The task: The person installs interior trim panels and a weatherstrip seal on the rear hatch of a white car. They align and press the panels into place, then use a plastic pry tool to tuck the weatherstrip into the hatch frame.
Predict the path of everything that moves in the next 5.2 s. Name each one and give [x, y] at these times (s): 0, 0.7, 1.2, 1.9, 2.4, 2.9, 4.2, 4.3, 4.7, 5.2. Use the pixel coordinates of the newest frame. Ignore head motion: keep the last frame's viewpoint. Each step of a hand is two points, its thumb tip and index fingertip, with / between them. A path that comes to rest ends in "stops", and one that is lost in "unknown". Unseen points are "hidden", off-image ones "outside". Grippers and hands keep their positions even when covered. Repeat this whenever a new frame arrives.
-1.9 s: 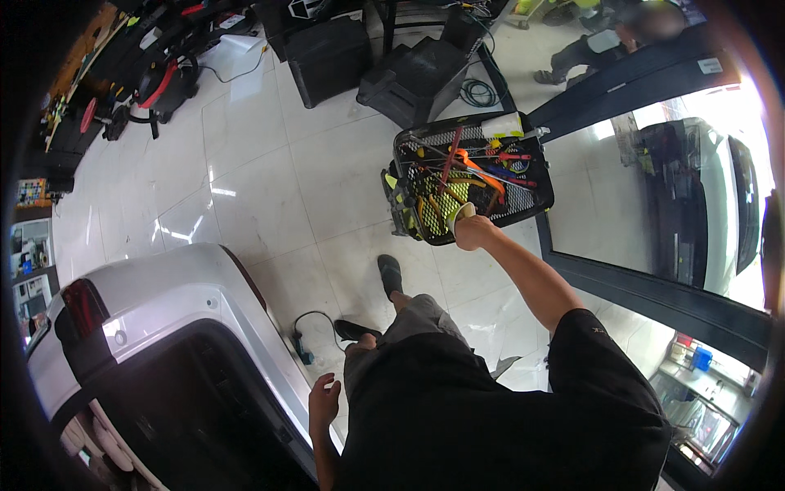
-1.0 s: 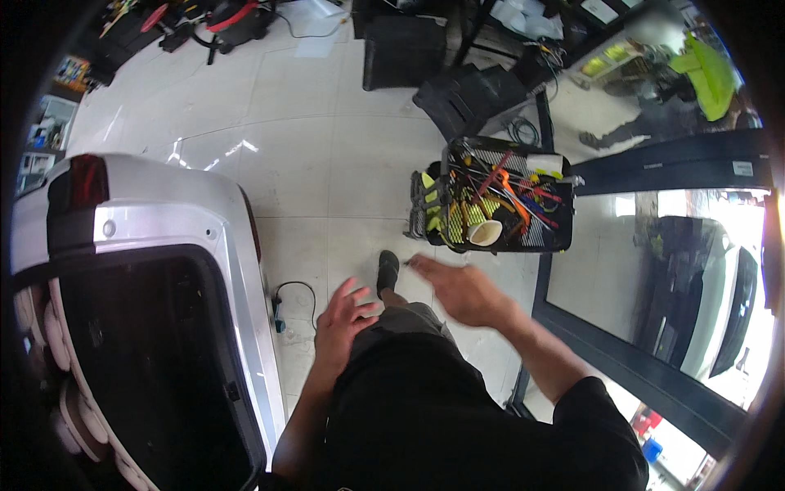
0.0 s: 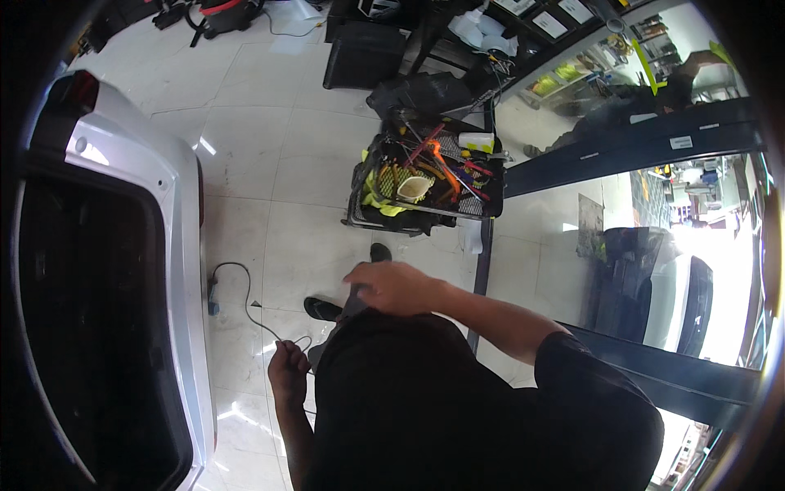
orange plastic pry tool: [446, 172] [446, 172] [446, 172] [446, 172] [446, 172] [432, 152] [441, 171] stops
black and yellow screwdriver: [464, 155] [464, 155] [464, 155] [464, 155] [464, 155] [464, 155] [468, 171] [466, 172] [481, 187] hidden
left hand: [277, 340]/[290, 348] [375, 283]/[388, 278] [375, 300]/[382, 295] [372, 298]/[382, 302] [382, 294]/[389, 302] [386, 291]/[390, 305] [408, 294]/[416, 306] [408, 297]/[416, 308] [406, 305]/[414, 317] [413, 306]/[420, 317]
right hand: [367, 291]/[355, 278] [465, 195]/[461, 190] [468, 170]/[464, 166] [475, 174]/[475, 164] [467, 186]/[464, 181] [431, 156]/[434, 144] [473, 176]/[474, 177] [471, 177]/[471, 179] [484, 188]/[484, 189] [473, 177]/[473, 172]

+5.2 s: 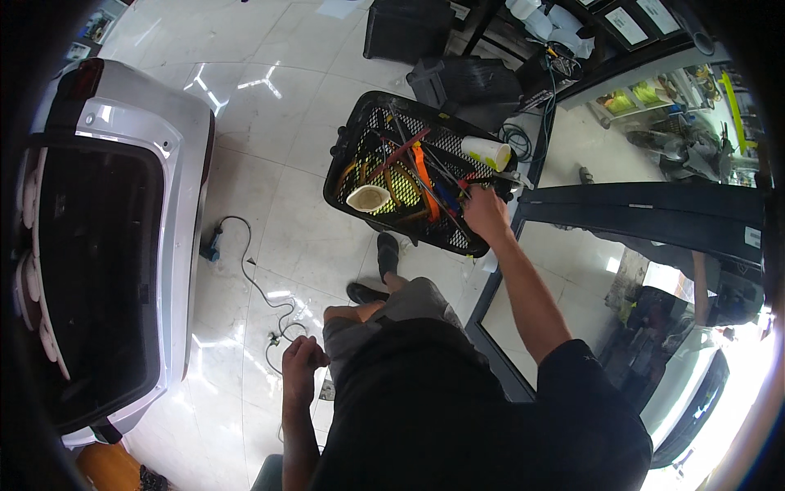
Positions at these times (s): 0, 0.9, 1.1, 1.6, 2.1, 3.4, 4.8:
orange plastic pry tool: [424, 180] [415, 387] outside outside hidden hidden hidden
small black plastic cap: hidden [316, 425] [280, 488] outside hidden hidden hidden
left hand: [311, 337]/[313, 352] [293, 414]/[313, 403] [256, 483]/[268, 483] outside unknown
right hand: [465, 199]/[470, 192] [543, 345]/[524, 351] outside outside unknown

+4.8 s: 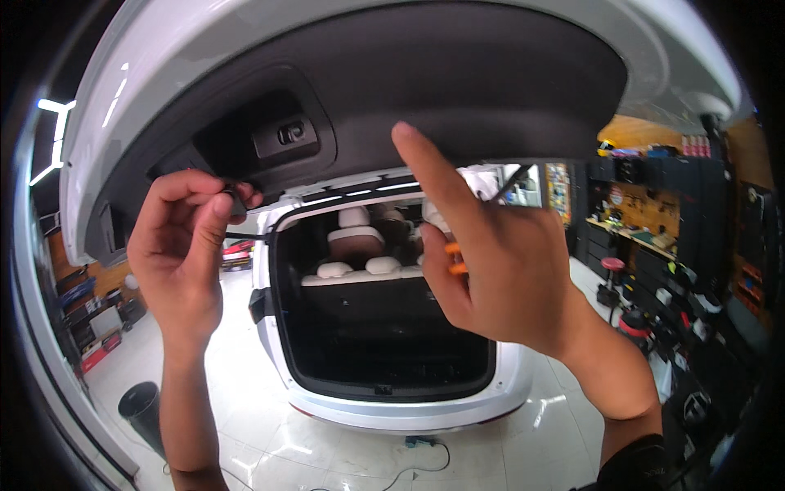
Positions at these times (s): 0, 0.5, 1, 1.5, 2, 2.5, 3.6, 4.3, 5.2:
orange plastic pry tool: [457, 258] [461, 229] [437, 229] [431, 244] [422, 338] [347, 304] [200, 228] [217, 156] hidden
small black plastic cap: [234, 201] [225, 203] [244, 175] [262, 151] [279, 131] [288, 129] hidden hidden hidden
left hand: [225, 202]/[220, 188] [236, 222]/[209, 178] [236, 205]/[228, 191] [263, 144]/[262, 133] [258, 136]/[261, 138] [270, 131]/[269, 130] [275, 124]/[265, 119] [257, 150]/[289, 128] [277, 150]/[273, 157]
right hand: [447, 232]/[403, 137] [448, 211]/[402, 138] [430, 213]/[397, 135] [420, 229]/[380, 131] [448, 317]/[420, 288] [414, 287]/[327, 267] [173, 163]/[146, 184] [255, 96]/[202, 114] [132, 195]/[129, 206]

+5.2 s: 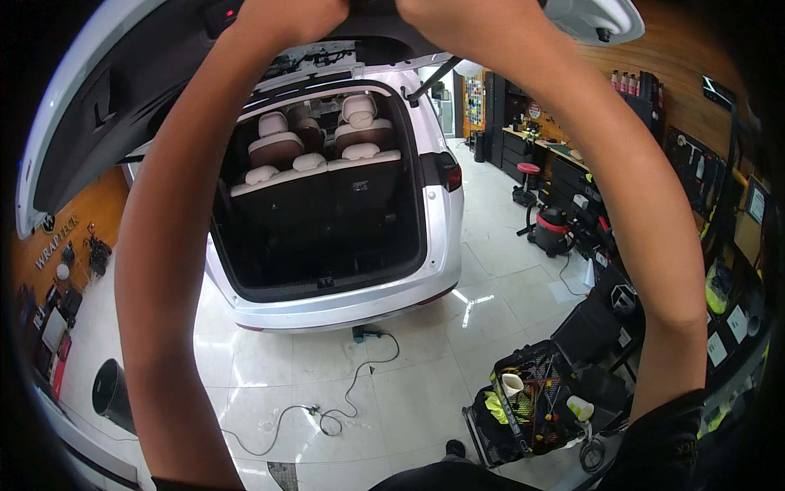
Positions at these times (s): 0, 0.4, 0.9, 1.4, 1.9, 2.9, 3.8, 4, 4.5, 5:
left hand: outside/[316, 6] outside/[341, 2] outside outside outside [296, 3]/[271, 11] [316, 2]/[297, 12] [293, 3]/[271, 13] outside/[280, 1] outside

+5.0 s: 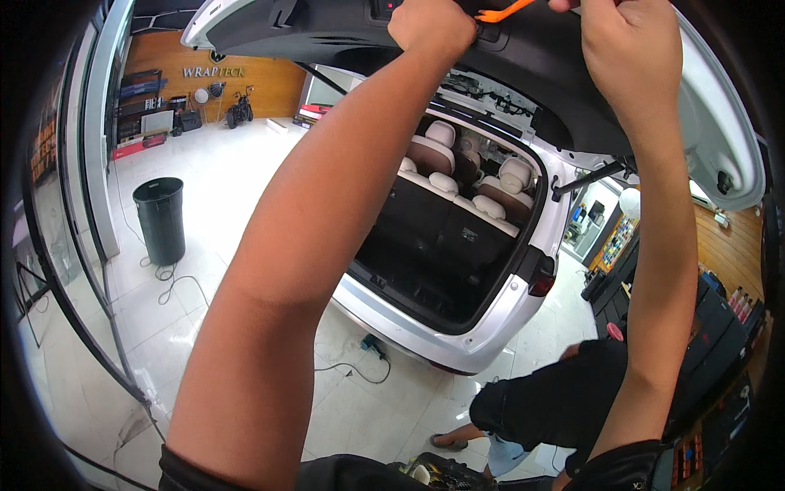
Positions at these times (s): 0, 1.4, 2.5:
left hand: [472, 18]/[441, 18] [448, 42]/[444, 34] [459, 24]/[456, 21]

